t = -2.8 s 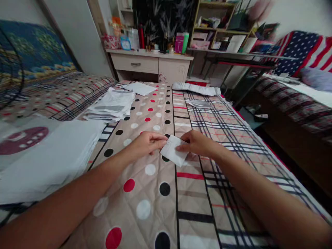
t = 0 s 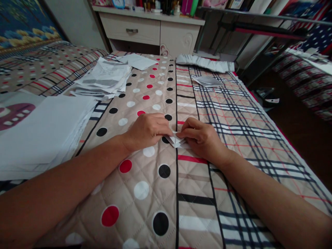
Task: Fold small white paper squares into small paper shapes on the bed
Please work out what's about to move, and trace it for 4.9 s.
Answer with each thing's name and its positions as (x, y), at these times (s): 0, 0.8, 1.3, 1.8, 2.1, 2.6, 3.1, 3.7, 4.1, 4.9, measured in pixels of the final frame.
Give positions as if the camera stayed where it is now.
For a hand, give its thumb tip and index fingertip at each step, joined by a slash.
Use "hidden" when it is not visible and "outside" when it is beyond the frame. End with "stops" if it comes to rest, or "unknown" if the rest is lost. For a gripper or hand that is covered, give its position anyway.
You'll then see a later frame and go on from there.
small folded white paper: (176, 140) (175, 141) (175, 142) (174, 141) (175, 142) (176, 137) (172, 116) (172, 119) (171, 120) (171, 122)
left hand: (167, 131)/(172, 137) (162, 133)/(171, 141) (166, 139)/(170, 143) (175, 143)/(176, 137) (175, 145)/(174, 141) (174, 144)/(171, 130) (174, 118)/(168, 118) (174, 122)/(166, 121) (172, 123)/(166, 121) (174, 123)/(165, 124)
right hand: (187, 134)/(177, 139) (188, 140)/(178, 144) (187, 144)/(177, 143) (181, 141)/(178, 141) (182, 142)/(180, 143) (183, 140)/(183, 134) (177, 117)/(177, 116) (178, 121)/(179, 119) (179, 121)/(178, 121) (178, 120)/(178, 122)

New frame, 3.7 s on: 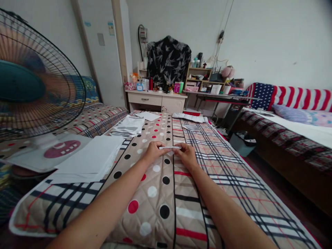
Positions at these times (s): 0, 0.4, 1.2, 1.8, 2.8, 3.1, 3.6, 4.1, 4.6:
small folded white paper: (170, 148) (169, 149) (169, 150) (171, 150) (166, 151) (166, 151) (168, 140) (170, 136) (171, 130)
left hand: (171, 150)/(166, 150) (170, 150)/(166, 150) (171, 150)/(166, 151) (169, 146)/(170, 144) (163, 142)/(162, 149) (161, 137)/(163, 145) (170, 134)/(168, 137) (169, 131)/(169, 133) (172, 132)/(171, 134)
right hand: (173, 149)/(174, 149) (173, 148)/(173, 149) (173, 148)/(173, 150) (175, 147)/(174, 150) (171, 150)/(171, 155) (171, 150)/(171, 154) (170, 137)/(171, 140) (173, 135)/(173, 134) (176, 132)/(177, 131)

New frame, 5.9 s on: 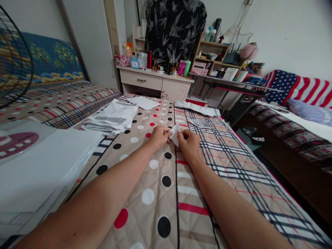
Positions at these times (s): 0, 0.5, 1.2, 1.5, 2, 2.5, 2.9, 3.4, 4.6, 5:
small folded white paper: (175, 134) (176, 133) (174, 130) (173, 129) (171, 126) (170, 127) (173, 132) (173, 129) (179, 138) (181, 139)
left hand: (171, 133)/(174, 136) (172, 134)/(174, 137) (171, 131)/(172, 134) (171, 131)/(172, 133) (167, 128)/(168, 124) (165, 128)/(166, 124) (170, 129)/(171, 128) (173, 128)/(173, 131) (174, 136)/(178, 120) (177, 141)/(181, 133)

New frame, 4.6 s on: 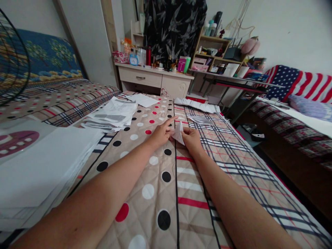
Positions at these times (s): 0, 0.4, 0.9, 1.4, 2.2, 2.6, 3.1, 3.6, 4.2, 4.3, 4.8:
small folded white paper: (178, 134) (180, 135) (178, 132) (174, 130) (175, 132) (175, 135) (175, 134) (173, 128) (172, 124) stops
left hand: (174, 133)/(178, 117) (176, 138)/(181, 129) (180, 139)/(175, 137) (178, 136)/(175, 123) (177, 132)/(177, 126) (178, 134)/(180, 133) (178, 132)/(177, 130) (171, 124)/(168, 122) (177, 127)/(173, 130) (175, 125)/(172, 129) (175, 123)/(173, 128)
right hand: (177, 131)/(176, 135) (180, 132)/(180, 136) (181, 131)/(183, 138) (175, 131)/(176, 131) (178, 129)/(181, 129) (179, 131)/(180, 132) (179, 129)/(179, 129) (177, 130)/(179, 132) (174, 130)/(176, 136) (173, 131)/(174, 137) (175, 131)/(174, 135)

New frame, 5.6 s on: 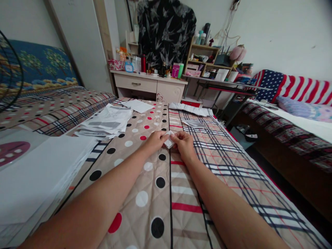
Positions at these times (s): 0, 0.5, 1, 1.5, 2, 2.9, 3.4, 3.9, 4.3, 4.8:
small folded white paper: (169, 140) (166, 141) (173, 132) (174, 135) (169, 133) (168, 131) (167, 130) (167, 133) (167, 136) (169, 135)
left hand: (171, 136)/(169, 142) (169, 130)/(166, 138) (174, 136)/(169, 145) (175, 138)/(167, 145) (164, 128)/(160, 137) (164, 132)/(168, 130) (163, 130)/(161, 124) (162, 125)/(162, 134) (167, 131)/(168, 130) (168, 132)/(170, 133)
right hand: (170, 133)/(173, 139) (166, 134)/(169, 141) (176, 130)/(177, 135) (178, 130)/(176, 137) (177, 133)/(175, 141) (171, 135)/(171, 128) (177, 131)/(175, 124) (171, 135)/(170, 137) (170, 135)/(169, 134) (171, 136)/(169, 132)

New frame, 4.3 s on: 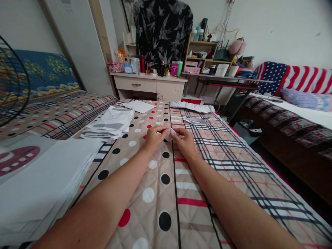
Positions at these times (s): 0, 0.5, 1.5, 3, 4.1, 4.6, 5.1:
left hand: (170, 129)/(170, 129) (171, 131)/(172, 132) (158, 131)/(164, 129) (171, 141)/(168, 134) (170, 140)/(168, 135) (170, 141)/(168, 141) (172, 138)/(168, 128)
right hand: (172, 133)/(171, 132) (174, 134)/(171, 131) (179, 134)/(175, 132) (177, 137)/(176, 136) (173, 138)/(178, 140) (172, 140)/(173, 140) (173, 135)/(177, 138)

